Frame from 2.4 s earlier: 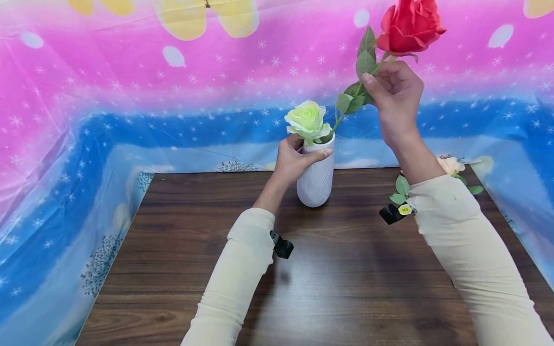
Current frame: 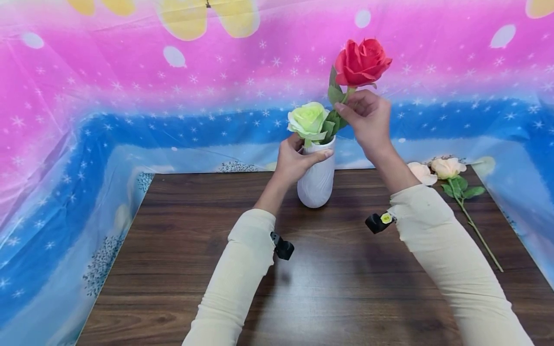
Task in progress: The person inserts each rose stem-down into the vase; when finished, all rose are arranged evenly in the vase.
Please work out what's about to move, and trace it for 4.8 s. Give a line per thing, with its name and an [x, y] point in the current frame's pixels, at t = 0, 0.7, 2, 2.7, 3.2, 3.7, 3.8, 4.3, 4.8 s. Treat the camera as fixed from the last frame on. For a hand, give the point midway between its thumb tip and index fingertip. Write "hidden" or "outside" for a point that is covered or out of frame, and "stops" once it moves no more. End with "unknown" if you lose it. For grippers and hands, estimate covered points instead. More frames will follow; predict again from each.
red rose: [361, 64] [349, 82] [344, 83] [350, 84] [345, 85] stops
right hand: [331, 107] [324, 119] [323, 118] [325, 113] [330, 115] [349, 115] [352, 115] [366, 120] [381, 131]

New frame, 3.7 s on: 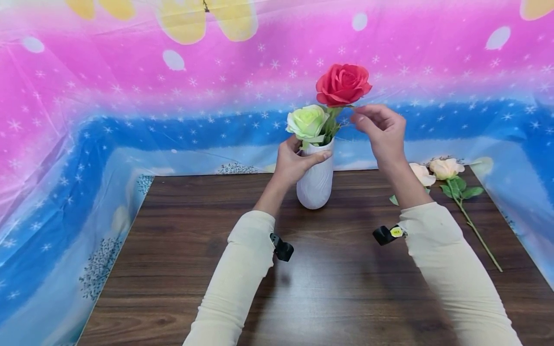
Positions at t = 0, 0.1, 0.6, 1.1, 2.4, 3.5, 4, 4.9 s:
right hand: [347, 116] [350, 116] [364, 122] [379, 133] [418, 173] [411, 201] [409, 207] [406, 212]

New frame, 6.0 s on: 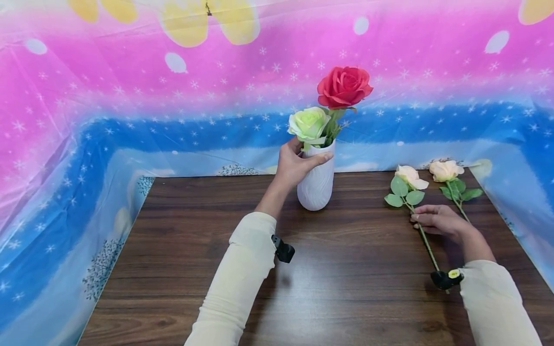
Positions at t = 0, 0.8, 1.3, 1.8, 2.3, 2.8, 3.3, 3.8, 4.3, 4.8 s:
peach rose: [411, 179] [410, 174] [424, 159] [399, 154] [396, 149] [393, 144] [403, 130] [397, 126] [405, 115] [409, 99]
right hand: [398, 213] [399, 208] [400, 204] [400, 201] [396, 195] [395, 190] [391, 183] [387, 174] [386, 167] [387, 155]

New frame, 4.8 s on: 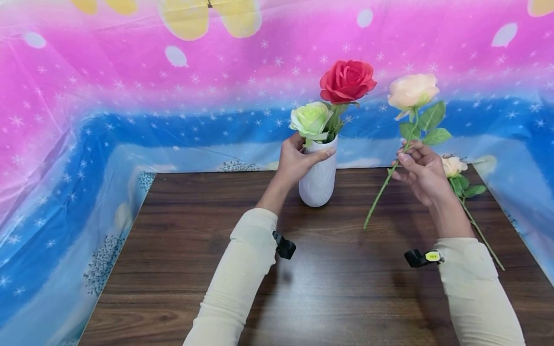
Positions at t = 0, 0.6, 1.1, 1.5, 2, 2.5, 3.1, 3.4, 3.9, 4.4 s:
peach rose: [413, 94] [425, 67] [469, 27] [517, 5] [493, 13] [466, 15] [433, 10] [412, 19] [387, 40] [368, 60]
right hand: [390, 151] [393, 133] [409, 104] [426, 72] [434, 55] [415, 53] [382, 72] [367, 83] [353, 99] [343, 112]

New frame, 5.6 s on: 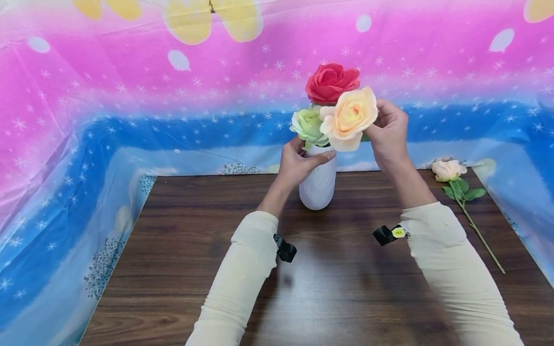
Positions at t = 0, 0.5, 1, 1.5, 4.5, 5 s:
peach rose: [350, 119] [331, 130] stops
peach rose: [448, 171] [448, 171] [448, 171] [448, 171] [450, 168] [463, 148]
right hand: [347, 113] [340, 120] [356, 123] [384, 135] [434, 203] [432, 186]

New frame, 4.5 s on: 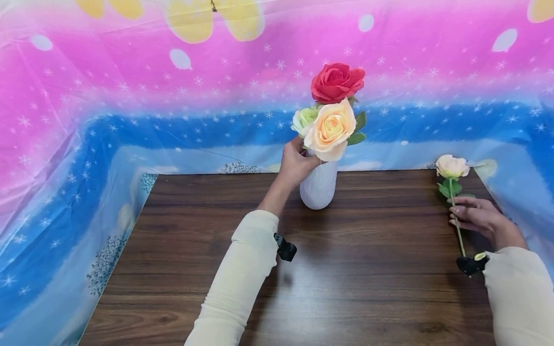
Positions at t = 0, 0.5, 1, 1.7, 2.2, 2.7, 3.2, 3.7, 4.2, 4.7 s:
peach rose: [452, 168] [464, 148] [476, 130] [486, 86] [506, 63] [515, 38] [482, 38] [461, 37] [445, 39] [419, 22]
right hand: [435, 203] [433, 186] [432, 169] [427, 139] [426, 121] [428, 88] [445, 53] [424, 52] [404, 54] [361, 85]

